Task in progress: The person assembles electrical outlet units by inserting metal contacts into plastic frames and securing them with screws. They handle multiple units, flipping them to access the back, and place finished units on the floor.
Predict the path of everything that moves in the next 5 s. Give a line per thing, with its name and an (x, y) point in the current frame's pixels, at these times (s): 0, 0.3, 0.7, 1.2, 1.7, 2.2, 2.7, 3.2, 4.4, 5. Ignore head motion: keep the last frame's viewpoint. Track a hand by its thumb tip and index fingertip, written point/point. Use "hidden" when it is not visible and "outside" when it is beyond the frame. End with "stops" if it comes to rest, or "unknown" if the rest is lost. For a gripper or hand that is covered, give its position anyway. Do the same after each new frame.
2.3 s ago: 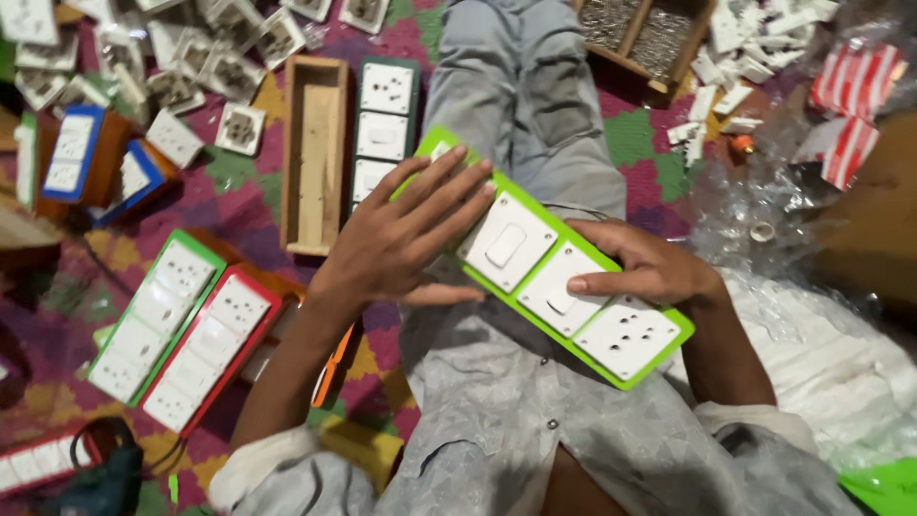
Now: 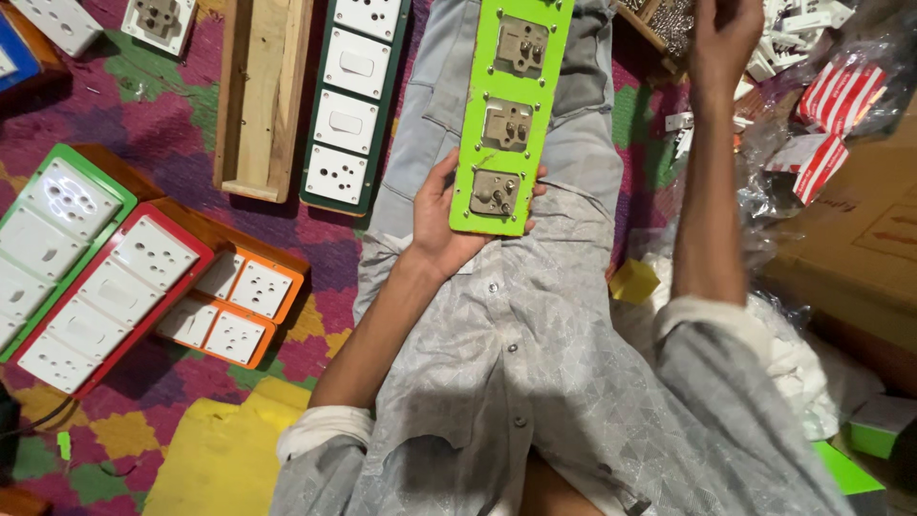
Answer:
lime green switch panel: (513, 86) (510, 87) (508, 85) (508, 88) (508, 88) (509, 89) (509, 87) (517, 78) (393, 59) (271, 54)
left hand: (452, 147)/(525, 144) (444, 147)/(516, 143) (441, 150)/(503, 150) (442, 149)/(505, 147) (443, 149)/(506, 142) (444, 150)/(511, 146) (443, 147)/(507, 142) (450, 140)/(506, 133) (405, 152)/(310, 66) (309, 107)/(222, 36)

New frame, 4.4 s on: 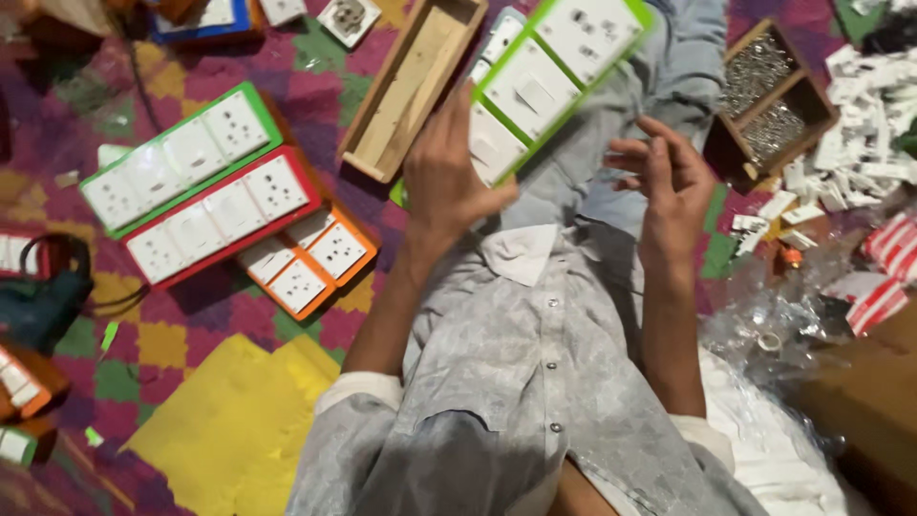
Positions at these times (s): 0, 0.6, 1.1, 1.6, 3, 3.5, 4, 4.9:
lime green switch panel: (527, 93) (414, 68) (415, 71) (425, 59) (314, 263) stops
left hand: (504, 172)/(461, 79) (424, 119)/(381, 45) (436, 111)/(385, 45) (451, 106)/(395, 61) (324, 302)/(288, 234) (278, 223)/(194, 185) unknown
right hand: (658, 148)/(644, 132) (636, 183)/(630, 178) (629, 182)/(624, 176) (649, 170)/(644, 165) (659, 163)/(655, 159) (654, 166)/(649, 160) (647, 165)/(643, 162) (645, 168)/(642, 165)

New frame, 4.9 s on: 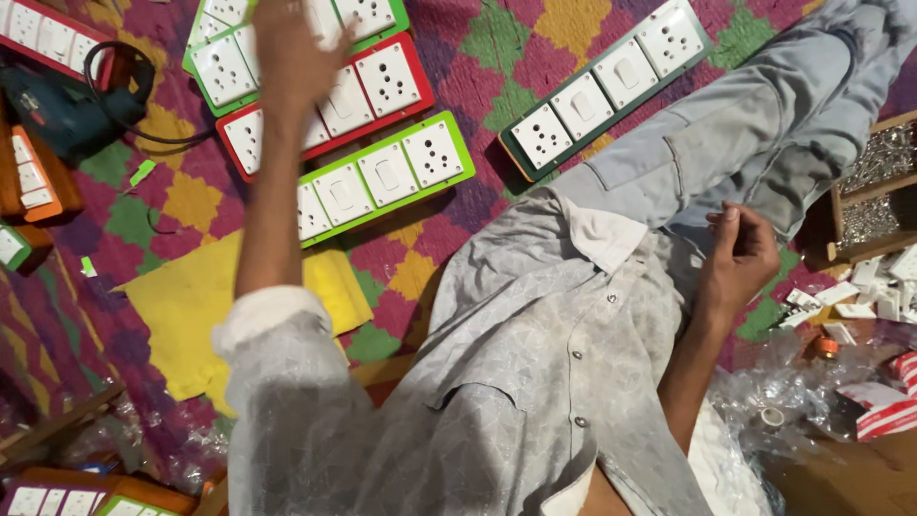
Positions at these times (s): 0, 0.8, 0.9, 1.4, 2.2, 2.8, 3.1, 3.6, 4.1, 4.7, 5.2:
dark green switchboard: (606, 89) (593, 56) (549, 50) (262, 115) (256, 130) stops
right hand: (733, 210)/(729, 206) (740, 207)/(736, 203) (742, 206)/(737, 202) (741, 202)/(737, 199) (704, 207)/(703, 201) (699, 206)/(700, 201) (700, 204)/(702, 197) (659, 224)/(668, 217) (649, 281)/(632, 250) (648, 250)/(641, 236) (638, 254)/(642, 243)

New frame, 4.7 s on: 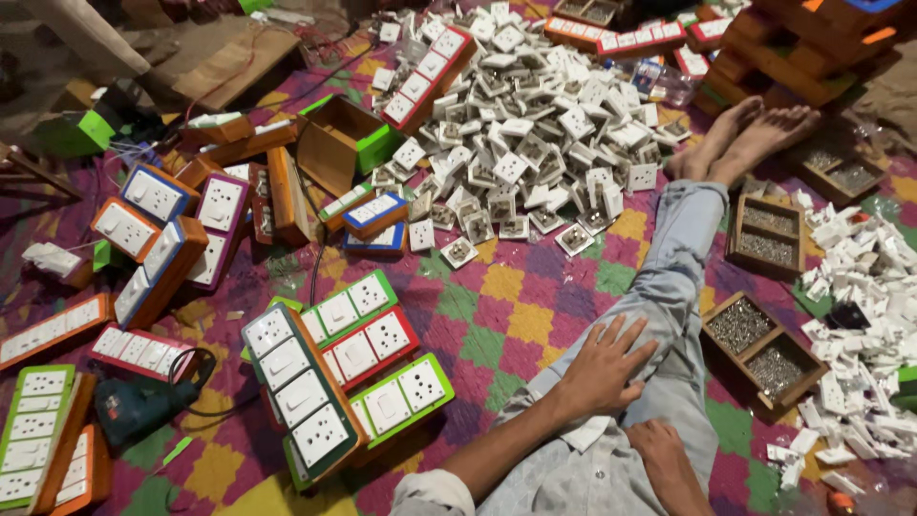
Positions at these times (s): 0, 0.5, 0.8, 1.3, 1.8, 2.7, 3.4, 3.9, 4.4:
left hand: (638, 386)/(654, 343) (624, 382)/(635, 335) (620, 378)/(632, 333) (611, 382)/(616, 338) (606, 378)/(611, 338) (617, 376)/(610, 332) (569, 181)/(596, 178) unknown
right hand: (633, 444)/(622, 433) (621, 445)/(620, 434) (613, 421)/(620, 423) (609, 421)/(617, 423) (611, 423)/(620, 425) (608, 422)/(616, 422) (623, 404)/(627, 403) (633, 384)/(637, 384) (604, 371)/(609, 367)

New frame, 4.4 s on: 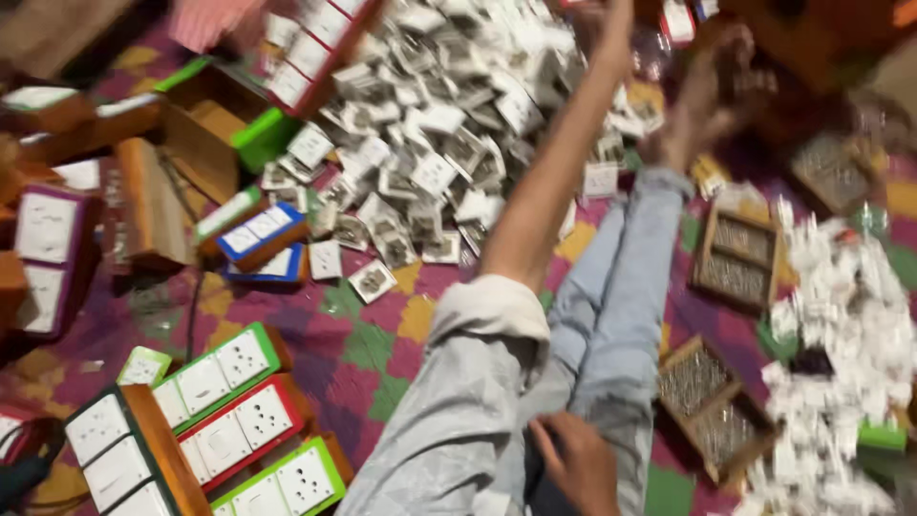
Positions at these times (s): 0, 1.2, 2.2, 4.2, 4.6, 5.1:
red four-hole frame box: hidden (561, 313) (451, 330) (382, 300) stops
red four-hole frame box: hidden hidden hidden hidden (526, 142) (565, 397)
left hand: outside (495, 444)/(478, 389) (477, 351)/(446, 292) outside/(623, 26) (466, 175)/(464, 157) (501, 416)/(459, 387)
right hand: (537, 426)/(543, 420) (534, 408)/(539, 372) (528, 393)/(533, 375) (513, 432)/(508, 428) (527, 414)/(516, 409) (533, 354)/(563, 303)

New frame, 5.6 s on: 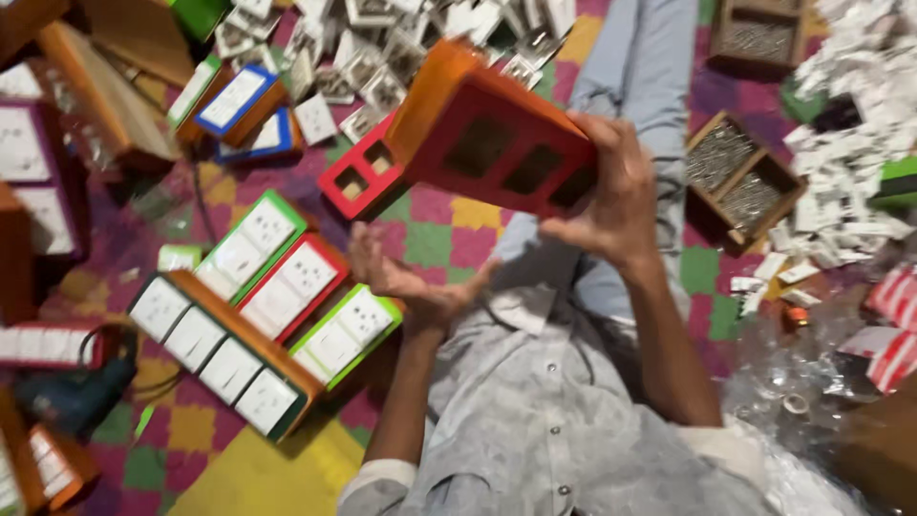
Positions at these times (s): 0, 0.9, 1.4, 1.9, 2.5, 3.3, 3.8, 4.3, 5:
red four-hole frame box: (502, 140) (441, 177) (447, 168) (445, 154) (428, 185) stops
blue four-hole frame box: hidden hidden hidden outside (455, 128) (465, 225) (473, 213) stops
left hand: (489, 254)/(380, 248) (440, 217)/(413, 159) (443, 231)/(388, 156) (486, 198)/(452, 162) (501, 155)/(409, 104) (471, 268)/(439, 209) (478, 257)/(450, 197) (473, 258)/(439, 206) (477, 246)/(468, 233)
right hand: (539, 221)/(576, 120) (557, 178)/(558, 142) unknown

